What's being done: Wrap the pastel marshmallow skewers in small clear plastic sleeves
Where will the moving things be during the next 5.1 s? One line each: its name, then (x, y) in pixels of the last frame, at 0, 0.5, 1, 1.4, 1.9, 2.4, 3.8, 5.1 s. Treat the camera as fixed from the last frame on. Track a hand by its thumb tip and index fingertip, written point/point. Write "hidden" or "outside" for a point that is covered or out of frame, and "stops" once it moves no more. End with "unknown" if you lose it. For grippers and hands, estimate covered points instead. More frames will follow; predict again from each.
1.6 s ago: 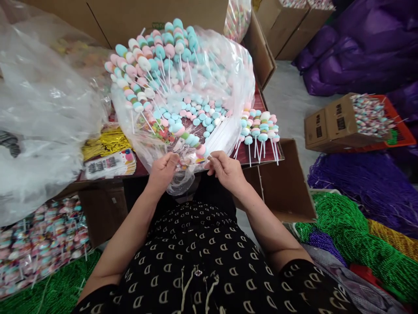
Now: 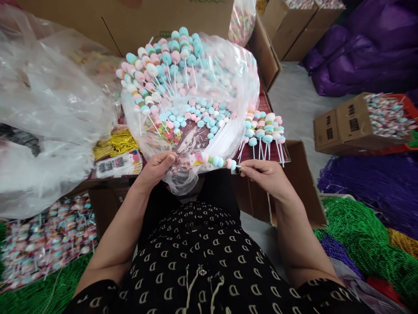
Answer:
pastel marshmallow skewer: (221, 162) (221, 166) (220, 167) (220, 168) (217, 170) (214, 168) (200, 159) (184, 154)
clear printed plastic sleeve: (185, 160) (183, 164) (180, 165) (182, 165) (183, 167) (183, 166) (167, 131) (150, 115)
left hand: (174, 157)/(177, 164) (178, 160)/(178, 165) (175, 163)/(177, 167) (178, 164)/(178, 168) (183, 168)/(183, 169) (181, 166)/(179, 167) (186, 141)/(190, 135) (173, 119)/(172, 124)
right hand: (240, 168)/(236, 168) (238, 169)/(236, 169) (239, 169)/(236, 171) (240, 170)/(236, 173) (234, 171)/(230, 172) (231, 170)/(228, 171) (211, 172)/(206, 172) (199, 167)/(191, 175)

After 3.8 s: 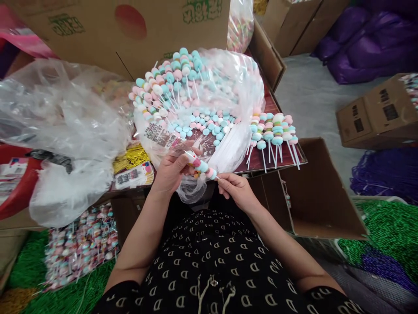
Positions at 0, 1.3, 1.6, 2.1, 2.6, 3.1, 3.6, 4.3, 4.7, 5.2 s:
pastel marshmallow skewer: (205, 168) (189, 165) (190, 163) (190, 160) (190, 165) (186, 167) (186, 164) (184, 159) (181, 163) (180, 156)
clear printed plastic sleeve: (172, 145) (154, 134) (150, 137) (152, 138) (155, 144) (153, 138) (156, 142) (164, 144) (163, 149) (165, 144)
left hand: (189, 153)/(194, 146) (175, 135)/(175, 139) (169, 135)/(176, 133) (165, 132)/(181, 143) (169, 139)/(179, 145) (180, 144)/(188, 152) (165, 141)/(173, 133) (185, 145)/(187, 150) (161, 144)/(170, 141) (182, 152)/(186, 149)
right hand: (218, 180)/(213, 180) (205, 176)/(198, 184) (204, 174)/(199, 181) (203, 173)/(199, 172) (206, 175)/(199, 177) (201, 177)/(196, 186) (202, 176)/(195, 181) (202, 176)/(197, 176) (202, 178)/(196, 179) (201, 175)/(195, 180)

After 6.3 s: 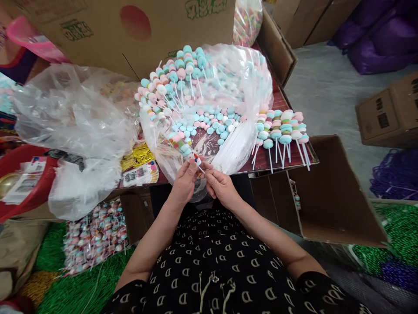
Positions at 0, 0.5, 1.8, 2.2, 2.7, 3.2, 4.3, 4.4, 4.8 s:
pastel marshmallow skewer: (187, 152) (191, 148) (189, 150) (191, 147) (199, 148) (200, 152) (193, 145) (190, 145) (185, 145)
clear printed plastic sleeve: (178, 141) (180, 138) (180, 140) (188, 138) (200, 143) (201, 145) (191, 137) (185, 139) (179, 137)
left hand: (196, 161)/(202, 159) (193, 158)/(189, 158) (195, 160)/(189, 150) (195, 158)/(196, 156) (199, 161)/(197, 154) (201, 163)/(199, 156) (192, 159)/(189, 160) (192, 160)/(189, 160) (192, 163)/(194, 166)
right hand: (204, 173)/(200, 180) (206, 172)/(202, 171) (201, 174)/(193, 170) (198, 178)/(192, 174) (200, 160)/(197, 160) (203, 161)/(203, 164) (192, 175)/(198, 178) (197, 174)/(199, 175) (196, 168)/(196, 172)

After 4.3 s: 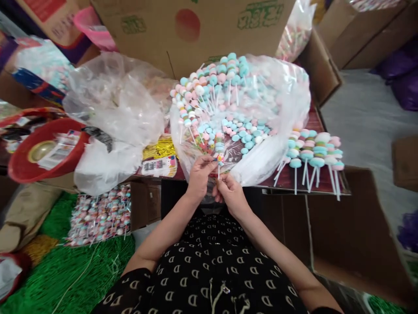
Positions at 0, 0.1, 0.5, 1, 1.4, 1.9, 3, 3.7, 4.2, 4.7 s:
pastel marshmallow skewer: (219, 147) (216, 147) (212, 146) (211, 151) (203, 162) (206, 168) (211, 167) (205, 156) (212, 153) (215, 151)
clear printed plastic sleeve: (219, 140) (214, 140) (209, 138) (206, 145) (196, 156) (202, 162) (205, 159) (202, 150) (209, 147) (212, 146)
left hand: (216, 162)/(211, 161) (216, 162)/(212, 162) (215, 166)/(216, 169) (218, 168)/(213, 168) (200, 146)/(204, 148) (206, 150)/(212, 158) (207, 147)/(212, 156) (222, 160)/(219, 159) (221, 167)/(215, 177) (220, 168)/(218, 175)
right hand: (214, 177)/(216, 182) (218, 177)/(218, 179) (220, 171)/(216, 175) (223, 171)/(218, 176) (221, 176)/(214, 177) (217, 176)/(210, 173) (219, 174)/(216, 172) (216, 183)/(211, 190) (225, 179)/(217, 182) (228, 177)/(219, 182)

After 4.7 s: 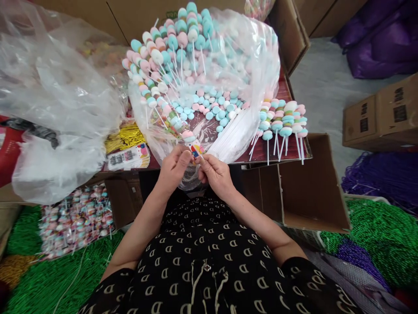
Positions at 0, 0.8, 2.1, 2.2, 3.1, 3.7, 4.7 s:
pastel marshmallow skewer: (184, 132) (181, 139) (178, 138) (169, 137) (104, 150) (155, 135) (163, 144)
clear printed plastic sleeve: (180, 126) (176, 132) (180, 133) (171, 132) (100, 146) (154, 129) (162, 135)
gold twist tie: hidden hidden hidden hidden (145, 124) (148, 156) (168, 158)
left hand: (191, 149)/(192, 158) (198, 143)/(195, 151) (180, 157)/(180, 164) (170, 156)/(168, 164) (115, 151)/(124, 161) (162, 155)/(160, 162) (164, 150)/(169, 162)
right hand: (201, 158)/(194, 165) (195, 164)/(191, 174) (166, 148)/(177, 145) (154, 148)/(165, 146) (148, 129)/(151, 134) (152, 160)/(152, 166) (173, 155)/(174, 160)

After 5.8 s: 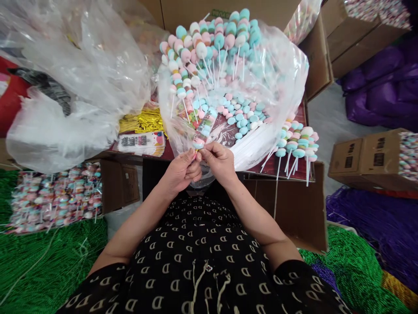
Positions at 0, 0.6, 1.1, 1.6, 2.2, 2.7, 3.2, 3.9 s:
pastel marshmallow skewer: (201, 136) (200, 134) (197, 135) (198, 134) (198, 133) (206, 165) (195, 142) (217, 140)
clear printed plastic sleeve: (204, 128) (204, 126) (199, 129) (200, 128) (201, 126) (207, 170) (194, 134) (217, 135)
gold twist tie: (197, 151) (196, 148) (195, 148) (197, 147) (196, 149) (200, 150) (199, 163) (216, 153)
left hand: (198, 145)/(198, 161) (198, 148)/(193, 155) (199, 143)/(194, 153) (200, 143)/(196, 154) (201, 151)/(197, 157) (197, 143)/(198, 134) (180, 117)/(194, 144) unknown
right hand: (197, 149)/(200, 154) (199, 147)/(200, 154) (200, 151)/(194, 146) (199, 144)/(196, 146) (202, 146)/(200, 148) (200, 142)/(204, 150) (205, 155)/(203, 157) (216, 148)/(219, 153)

